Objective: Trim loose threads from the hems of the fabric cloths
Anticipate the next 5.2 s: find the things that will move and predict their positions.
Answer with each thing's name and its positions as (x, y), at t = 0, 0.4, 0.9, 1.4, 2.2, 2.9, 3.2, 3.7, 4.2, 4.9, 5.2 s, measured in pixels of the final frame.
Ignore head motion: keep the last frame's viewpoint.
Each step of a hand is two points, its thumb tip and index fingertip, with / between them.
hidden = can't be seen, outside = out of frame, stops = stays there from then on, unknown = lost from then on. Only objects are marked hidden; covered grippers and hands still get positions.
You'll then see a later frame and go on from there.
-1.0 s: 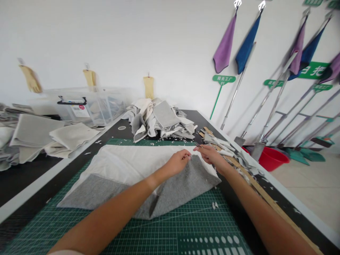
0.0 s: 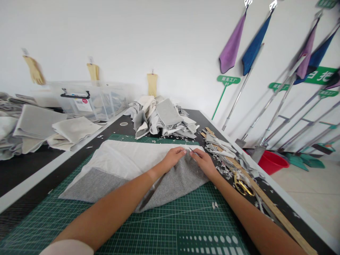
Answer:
white and grey two-sided cloth: (141, 170) (141, 170) (141, 170) (141, 170) (140, 170) (140, 170) (141, 170) (140, 170) (141, 162) (141, 165) (141, 165)
left hand: (187, 151)/(188, 154) (187, 151)/(188, 153) (187, 151)/(190, 153) (186, 151)/(188, 153) (187, 153)/(189, 154) (187, 152)/(188, 155) (187, 153)/(188, 156) (187, 153)/(188, 155) (185, 142)/(185, 144) (182, 144)/(182, 146) (183, 144)/(182, 146)
right hand: (192, 153)/(192, 156) (192, 153)/(191, 155) (193, 152)/(194, 158) (193, 153)/(195, 160) (191, 154)/(193, 160) (191, 154)/(193, 160) (191, 154)/(193, 160) (190, 154)/(192, 159) (187, 143)/(188, 149) stops

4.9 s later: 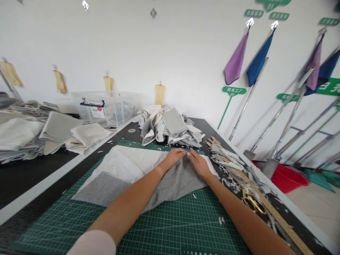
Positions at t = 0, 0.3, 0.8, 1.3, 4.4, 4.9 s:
white and grey two-sided cloth: (147, 171) (147, 172) (147, 172) (145, 170) (164, 186) (166, 188)
blue thread snips: hidden hidden hidden (197, 152) (158, 154) (155, 154)
left hand: (187, 153)/(187, 155) (188, 153)/(187, 155) (188, 152)/(188, 154) (190, 158)/(189, 157) (151, 153)/(152, 154) (150, 152)/(152, 153)
right hand: (190, 154)/(191, 160) (191, 153)/(191, 159) (191, 152)/(191, 159) (192, 153)/(192, 155) (154, 156)/(155, 159) unknown

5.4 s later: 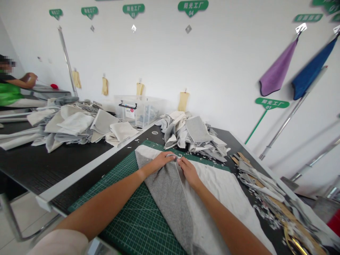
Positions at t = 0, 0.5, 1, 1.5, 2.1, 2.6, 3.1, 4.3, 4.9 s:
left hand: (176, 157)/(177, 158) (176, 159)/(177, 160) (176, 157)/(177, 158) (176, 158)/(177, 159) (177, 158)/(177, 160) (176, 158)/(177, 160) (176, 158)/(176, 160) (177, 161)/(178, 163) (157, 165)/(153, 172)

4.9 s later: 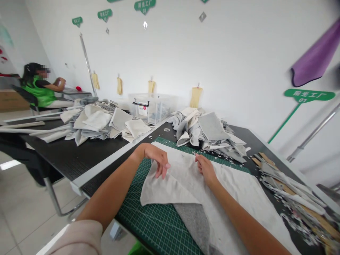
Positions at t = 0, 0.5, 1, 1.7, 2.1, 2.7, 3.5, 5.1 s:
white and grey two-sided cloth: (199, 195) (196, 191) (196, 191) (196, 187) (202, 187) (205, 185) (207, 161) (190, 155)
blue thread snips: hidden hidden hidden (198, 160) (219, 161) (242, 171) hidden hidden
left hand: (171, 162)/(168, 169) (150, 144)/(149, 142) unknown
right hand: (197, 155)/(197, 162) (195, 155)/(196, 164) (194, 156)/(195, 164) (196, 161)/(198, 161) (221, 164)/(220, 162) (238, 172)/(237, 168) (265, 157)/(262, 156) unknown

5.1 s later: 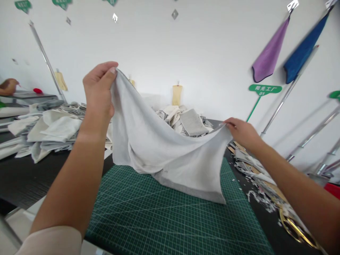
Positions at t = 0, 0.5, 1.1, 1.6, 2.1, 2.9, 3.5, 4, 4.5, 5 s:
white and grey two-sided cloth: (167, 154) (183, 115) (193, 114) (191, 119) (189, 144) (190, 158) (178, 149) (112, 108) (108, 129) (107, 134)
grey hemmed cloth: (193, 123) (193, 123) (193, 123) (193, 123) (193, 123) (193, 123) (193, 123) (193, 123) (192, 119) (198, 112)
left hand: (116, 70)/(116, 66) (100, 63)/(91, 51) (92, 50)/(78, 35) (96, 49)/(83, 33) (178, 65)/(176, 57) (200, 74)/(195, 72) (181, 132)/(183, 132) (115, 107)/(110, 104) (118, 132)/(113, 131) (144, 124)/(143, 121)

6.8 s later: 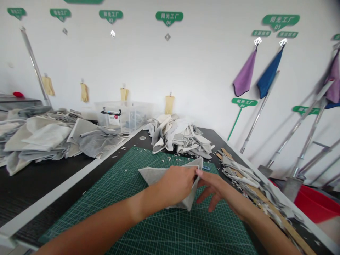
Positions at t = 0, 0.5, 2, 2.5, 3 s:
blue thread snips: (205, 169) hidden (208, 168) (207, 168) (183, 155)
grey hemmed cloth: (178, 186) (185, 178) (173, 207) (172, 206) (171, 204)
left hand: (194, 176)/(194, 178) (186, 153)/(186, 157) (159, 160)/(155, 159) (159, 160)/(156, 158) (159, 158)/(158, 155)
right hand: (198, 172)/(191, 177) (212, 163)/(208, 164) (209, 171)/(209, 165) (209, 172)/(210, 169) (185, 158)/(186, 157)

